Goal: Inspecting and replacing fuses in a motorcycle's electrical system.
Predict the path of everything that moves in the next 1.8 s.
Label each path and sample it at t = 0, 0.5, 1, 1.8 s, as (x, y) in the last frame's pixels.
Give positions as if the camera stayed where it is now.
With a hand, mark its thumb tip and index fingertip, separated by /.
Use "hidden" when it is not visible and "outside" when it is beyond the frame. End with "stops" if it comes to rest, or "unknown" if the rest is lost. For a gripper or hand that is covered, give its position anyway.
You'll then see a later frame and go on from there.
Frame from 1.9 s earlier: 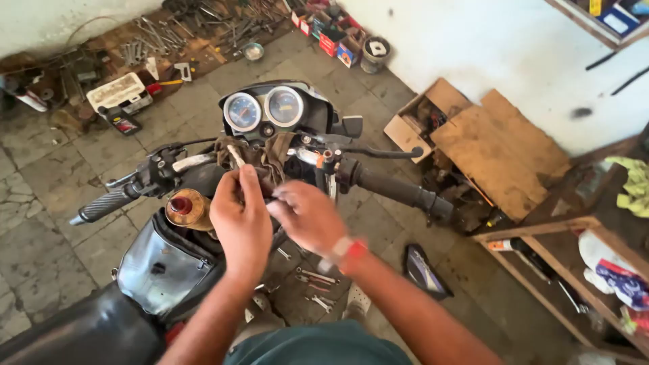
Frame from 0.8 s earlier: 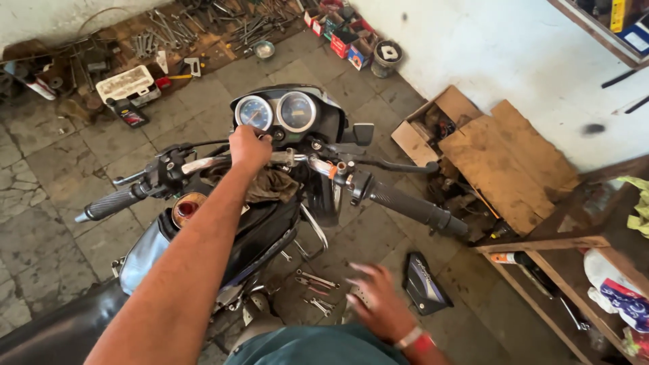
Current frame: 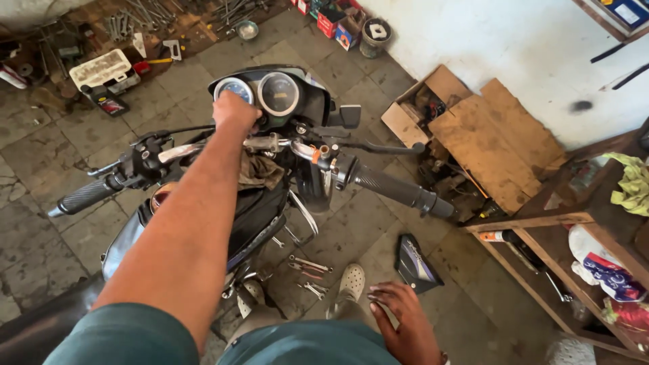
black and blue motorcycle: (233, 241) (233, 241) (233, 241) (163, 266)
left hand: (260, 112)/(247, 115) (259, 120)/(249, 119) (255, 126)/(248, 120) (144, 185)/(123, 144)
right hand: (372, 308)/(372, 299) (372, 306)/(373, 297) (380, 310)/(380, 301) (342, 201)/(380, 175)

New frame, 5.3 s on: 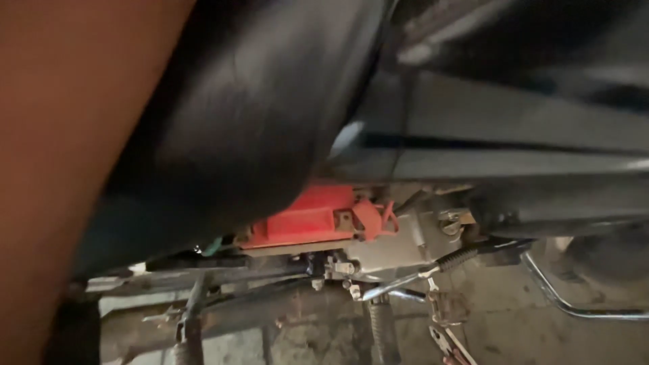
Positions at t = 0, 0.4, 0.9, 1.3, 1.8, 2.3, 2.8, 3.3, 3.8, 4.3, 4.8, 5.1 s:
red battery terminal cover: (368, 218) (368, 218) (368, 218) (368, 218) (368, 218) (377, 239) (371, 234) (374, 239) (371, 244) (384, 267) stops
black fuse holder: hidden hidden hidden hidden (206, 321) (226, 291) (230, 280) (236, 283) (236, 286) (223, 273) (222, 291) (216, 301)

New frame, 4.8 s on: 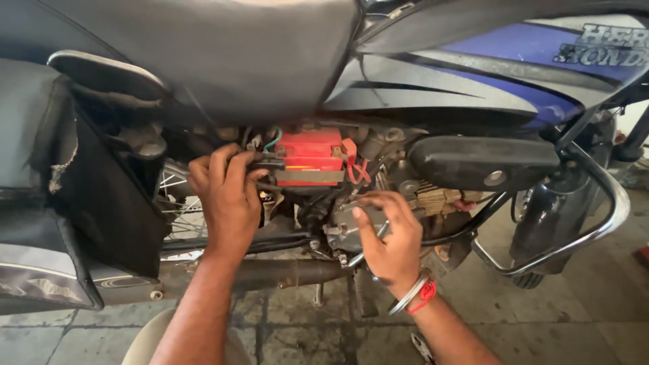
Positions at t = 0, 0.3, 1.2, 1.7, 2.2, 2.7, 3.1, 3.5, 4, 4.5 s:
long screwdriver: hidden hidden hidden hidden hidden outside (483, 148) (388, 283) (327, 273) (319, 245)
left hand: (261, 170)/(253, 154) (257, 168)/(249, 155) (263, 170)/(250, 152) (271, 164)/(252, 144) (267, 166)/(250, 148) (273, 169)/(255, 150) (271, 165)/(251, 147) (265, 166)/(256, 147) (277, 173)/(262, 152) (279, 173)/(262, 152)
right hand: (358, 208)/(366, 198) (285, 173)/(289, 159) (281, 162)/(283, 157) unknown

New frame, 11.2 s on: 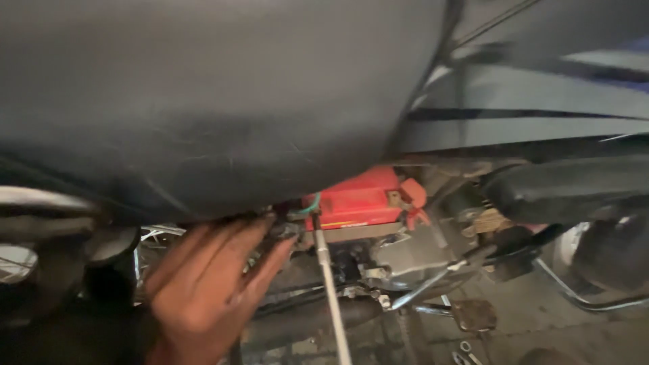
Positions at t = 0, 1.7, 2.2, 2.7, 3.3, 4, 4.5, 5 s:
black fuse holder: (285, 229) (306, 227) (307, 233) (299, 230) hidden hidden (338, 266) (339, 249)
left hand: (284, 235)/(260, 220) (272, 217)/(262, 231) (268, 223)/(264, 246) (258, 233)/(258, 240) (263, 245)/(260, 246) (261, 253)/(255, 264) (313, 271)/(292, 247) (293, 259)/(294, 247)

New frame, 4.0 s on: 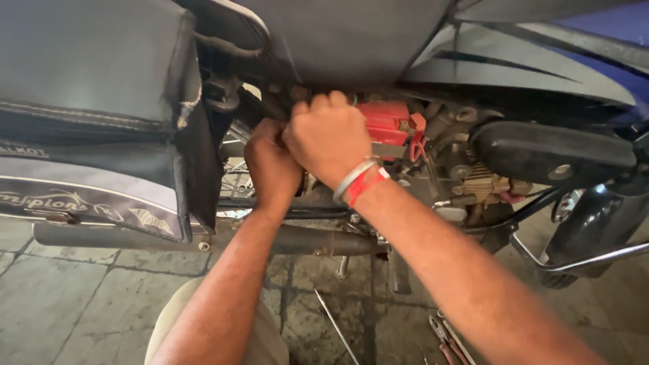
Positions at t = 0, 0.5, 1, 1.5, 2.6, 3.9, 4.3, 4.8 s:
black fuse holder: hidden (336, 129) (341, 131) (339, 132) (328, 129) (323, 138) (339, 114) (339, 114)
blue blade fuse: hidden (329, 127) (329, 127) (329, 127) (333, 126) (325, 90) (427, 145) (476, 137)
left hand: (292, 129)/(287, 136) (321, 139)/(312, 116) (311, 126)/(313, 117) (314, 126)/(310, 121) (306, 132)/(315, 121) (327, 148)/(312, 122) (393, 154)/(394, 146) (458, 157)/(451, 152)
right hand: (296, 127)/(308, 119) (418, 119)/(419, 119) (404, 158)/(399, 162) (402, 154)/(403, 157) (345, 130)/(349, 121) (342, 87)/(341, 87) (448, 149)/(447, 128) (512, 159)/(519, 115)

